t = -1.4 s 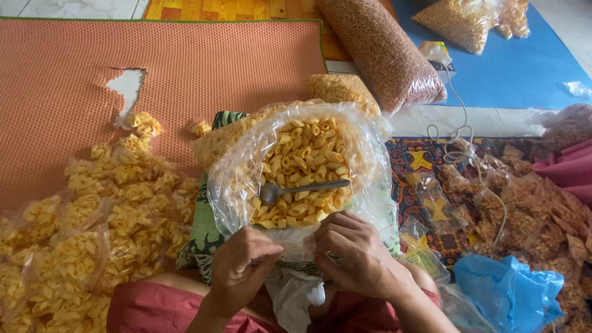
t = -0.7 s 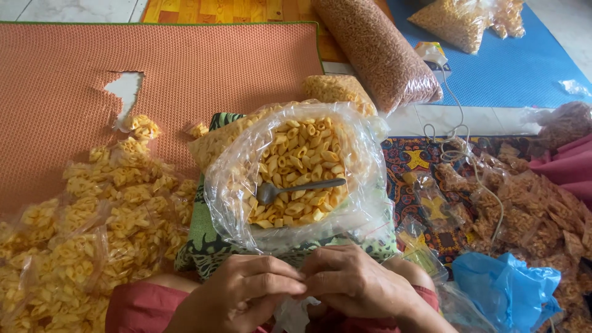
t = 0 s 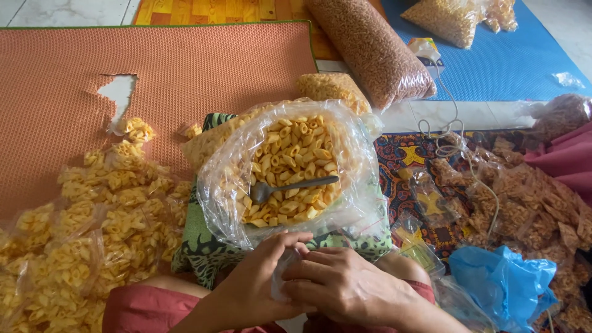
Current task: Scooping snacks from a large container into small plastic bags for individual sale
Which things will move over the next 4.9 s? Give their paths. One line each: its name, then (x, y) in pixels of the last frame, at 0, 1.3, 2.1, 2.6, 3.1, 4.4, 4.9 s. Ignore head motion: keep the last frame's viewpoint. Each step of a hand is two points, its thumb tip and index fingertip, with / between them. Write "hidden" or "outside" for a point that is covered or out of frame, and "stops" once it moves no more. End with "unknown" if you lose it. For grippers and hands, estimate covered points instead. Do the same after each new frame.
metal spoon: (289, 187) (293, 183) (345, 199) (297, 197) (350, 184) (320, 176) (318, 175)
small clear plastic bag: (285, 273) (246, 231) (249, 199) (247, 199) (269, 190) (283, 178) (282, 179)
left hand: (308, 308)/(309, 237) (275, 242)/(258, 182) (277, 200)/(247, 150) (271, 203)/(246, 156) (290, 201)/(268, 147) (300, 189)/(284, 165) (301, 191)/(289, 163)
right hand: (300, 305)/(289, 291) (322, 178)/(323, 173) (365, 196)/(369, 171) (316, 197)/(313, 195) (390, 187)/(389, 180) (323, 164)/(324, 156) (317, 161)/(318, 148)

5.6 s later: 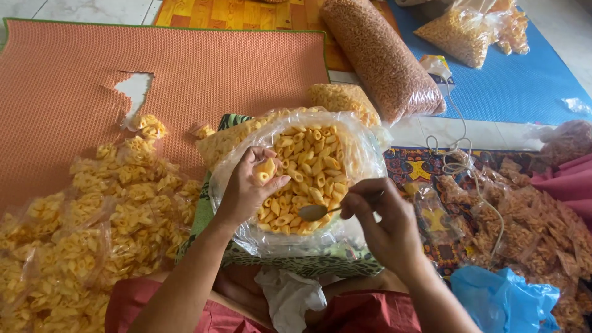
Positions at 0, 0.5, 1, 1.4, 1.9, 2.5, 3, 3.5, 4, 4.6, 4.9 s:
metal spoon: (331, 210) (310, 210) (364, 187) (341, 189) (338, 200) (301, 215) (332, 192) (308, 193) (326, 188) (305, 205) (332, 196)
small clear plastic bag: (265, 172) (269, 179) (283, 182) (292, 180) (290, 182) (261, 175) (260, 178) (287, 179) (269, 177) (255, 185) (266, 189)
left hand: (285, 180)/(274, 160) (290, 191)/(277, 159) (302, 198)/(289, 167) (309, 196)/(295, 165) (315, 192)/(301, 165) (281, 180)/(266, 155) (281, 187)/(265, 157) (306, 191)/(295, 158) (293, 188)/(277, 157) (281, 195)/(258, 148) (288, 201)/(269, 153)
right hand: (351, 202)/(352, 196) (337, 211)/(336, 205) (407, 195)/(407, 187) (353, 192)/(351, 182) (345, 207)/(351, 193) (319, 215)/(318, 208) (370, 199)/(369, 191) (309, 200)/(305, 189) (351, 198)/(344, 186) (329, 204)/(325, 201) (366, 203)/(363, 198)

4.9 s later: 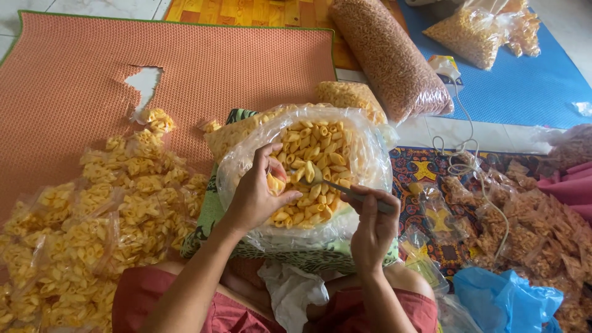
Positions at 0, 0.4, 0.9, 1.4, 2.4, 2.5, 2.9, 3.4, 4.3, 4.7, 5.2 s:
metal spoon: (342, 189) (339, 192) (324, 184) (303, 168) stops
small clear plastic bag: (275, 183) (295, 176) (295, 176) (287, 170) (315, 174) (315, 173) (318, 176) (313, 183) (308, 210) (309, 203) (307, 202)
left hand: (297, 195)/(279, 147) (313, 188)/(291, 136) (316, 186)/(288, 130) (318, 179)/(276, 121) (309, 184)/(311, 174) (311, 186)/(311, 175) (309, 189)/(306, 172) (294, 180)/(301, 171) (318, 230)/(314, 192) (309, 216)/(307, 187) (312, 215)/(310, 189)
right hand: (374, 198)/(371, 193) (357, 209)/(362, 197) (338, 215)/(341, 209) (323, 204)/(353, 154) (310, 188)/(319, 170) (310, 185)/(315, 174) (315, 183)/(316, 163) (310, 194)/(325, 165) (324, 210)/(324, 206) (324, 215)/(322, 199) (321, 207)/(321, 189)

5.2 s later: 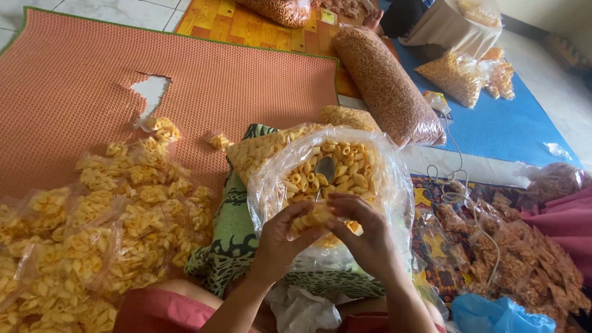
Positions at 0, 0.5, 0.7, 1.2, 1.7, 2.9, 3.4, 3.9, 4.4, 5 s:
small clear plastic bag: (314, 219) (324, 217) (327, 223) (323, 225) (320, 224) (322, 231) (324, 217) (319, 233) (317, 234) (310, 227)
left hand: (320, 233)/(316, 207) (318, 242)/(314, 212) (325, 251)/(320, 213) (319, 224)/(318, 207) (311, 215)/(315, 212) (313, 228)/(312, 229) (319, 237)/(322, 209) (304, 228)/(312, 214) (305, 228)/(301, 221) (305, 218)/(300, 217)
right hand: (329, 225)/(328, 207) (343, 213)/(349, 201) (346, 214)/(346, 208) (336, 215)/(330, 203) (330, 221)/(329, 217) (333, 233)/(342, 232) (319, 230)/(325, 232) (329, 237)/(331, 212) (331, 225)/(334, 227) (315, 222)/(322, 217)

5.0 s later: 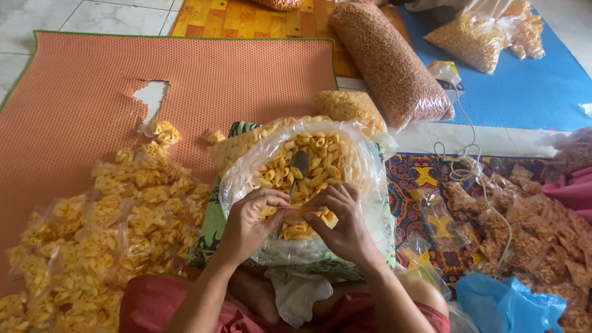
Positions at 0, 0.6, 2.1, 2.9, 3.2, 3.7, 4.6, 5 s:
left hand: (292, 211)/(289, 210) (284, 226)/(279, 224) (243, 300)/(246, 293) (299, 269)/(302, 260) (294, 265)/(293, 255) (284, 269)/(280, 267) (274, 263)/(277, 259) (264, 270)/(267, 262)
right hand: (299, 216)/(307, 211) (306, 218)/(315, 218) (360, 245)/(370, 230) (354, 255)/(358, 239) (358, 254)/(359, 239) (360, 250)/(361, 238) (367, 235)/(372, 222) (373, 228)/(373, 217)

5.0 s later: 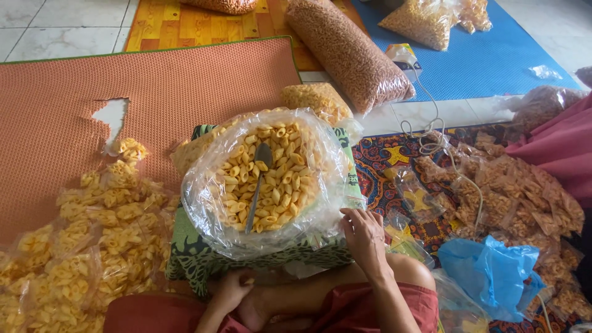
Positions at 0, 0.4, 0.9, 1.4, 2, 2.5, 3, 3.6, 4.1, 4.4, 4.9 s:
small clear plastic bag: hidden hidden hidden (303, 233) (290, 206) (284, 207) (287, 214) (296, 233) (281, 241) (281, 236) (277, 225)
left hand: (251, 285)/(254, 276) (262, 231)/(263, 224) (255, 215)/(254, 197) (308, 267)/(294, 214) (289, 236)/(273, 207) (292, 221)/(281, 190) (289, 213)/(286, 199) (286, 232)/(287, 223) (276, 273)/(271, 269) (278, 273)/(275, 267) (280, 237)/(268, 201)
right hand: (343, 221)/(341, 210) (273, 304)/(265, 293) (269, 292)/(281, 296) (325, 209)/(321, 204) (293, 244)/(294, 230) (300, 214)/(302, 216) (299, 194)/(302, 199) (296, 211)/(301, 211) (304, 269)/(290, 252) (294, 261)/(291, 252) (301, 234)/(298, 225)

